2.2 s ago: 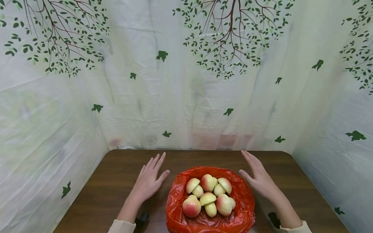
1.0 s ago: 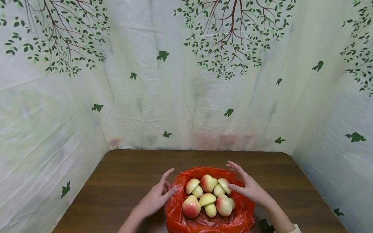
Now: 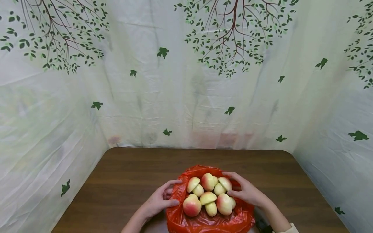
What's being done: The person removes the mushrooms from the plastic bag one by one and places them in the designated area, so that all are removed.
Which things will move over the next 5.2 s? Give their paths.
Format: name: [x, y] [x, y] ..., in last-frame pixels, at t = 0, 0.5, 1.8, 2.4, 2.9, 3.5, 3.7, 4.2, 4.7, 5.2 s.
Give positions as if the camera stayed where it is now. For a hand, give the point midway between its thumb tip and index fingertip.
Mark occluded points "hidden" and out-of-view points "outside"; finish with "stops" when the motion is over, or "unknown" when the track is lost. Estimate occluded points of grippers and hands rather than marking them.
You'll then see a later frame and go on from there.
yellow and red toy mushroom: [223, 186] [223, 186] [230, 175] [235, 164] [241, 158] [244, 156] [244, 155] stops
right hand: [219, 182] [218, 184] [226, 173] [233, 162] [239, 155] stops

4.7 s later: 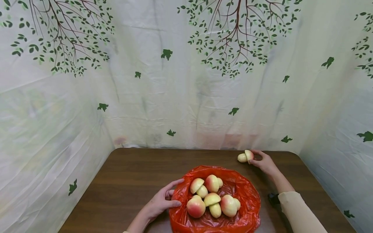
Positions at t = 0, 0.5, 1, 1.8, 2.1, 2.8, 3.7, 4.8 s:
right hand: [244, 156] [245, 155] [249, 150] [243, 151] [237, 156] [217, 164] [208, 178] [208, 180]

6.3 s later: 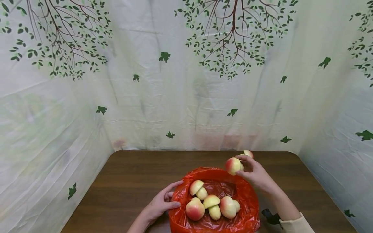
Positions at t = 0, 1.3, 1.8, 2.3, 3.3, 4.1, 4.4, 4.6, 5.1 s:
yellow and red toy mushroom: [234, 166] [261, 157] [264, 155] [263, 156] [261, 159] stops
right hand: [230, 165] [256, 155] [260, 153] [260, 154] [258, 154] [258, 154] [258, 153] [259, 152] [255, 147]

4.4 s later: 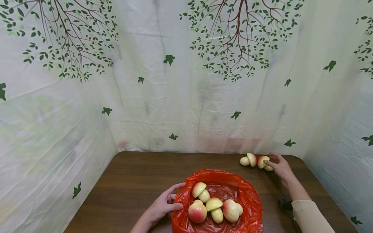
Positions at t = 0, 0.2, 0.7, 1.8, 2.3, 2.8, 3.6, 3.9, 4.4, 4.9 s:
right hand: [261, 156] [262, 155] [258, 149] [228, 154] [216, 160] [206, 165] [196, 179] [194, 184] [193, 187] [193, 188]

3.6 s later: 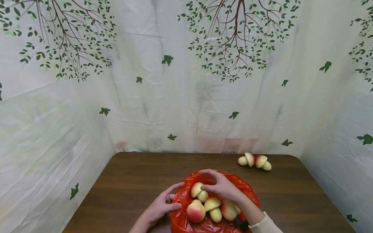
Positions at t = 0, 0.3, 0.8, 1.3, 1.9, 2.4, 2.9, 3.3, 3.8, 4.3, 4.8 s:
yellow and red toy mushroom: [199, 191] [199, 191] [198, 192] [198, 192] [198, 193] [198, 192] [200, 187] [206, 181] [219, 174] [230, 171] [244, 167]
right hand: [195, 179] [193, 184] [192, 186] [191, 188] [192, 189] [193, 187] [196, 181] [203, 176] [215, 170] [228, 166] [241, 163]

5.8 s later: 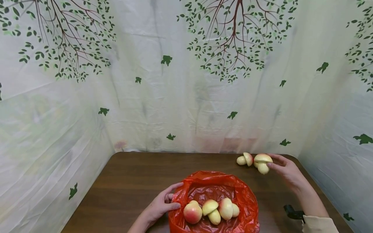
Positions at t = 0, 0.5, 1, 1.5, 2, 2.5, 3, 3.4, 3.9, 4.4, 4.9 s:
yellow and red toy mushroom: [263, 162] [272, 162] [275, 162] [277, 163] [276, 164] [275, 165] [274, 165] [275, 165] [275, 166] [275, 166] hidden
right hand: [260, 159] [269, 159] unknown

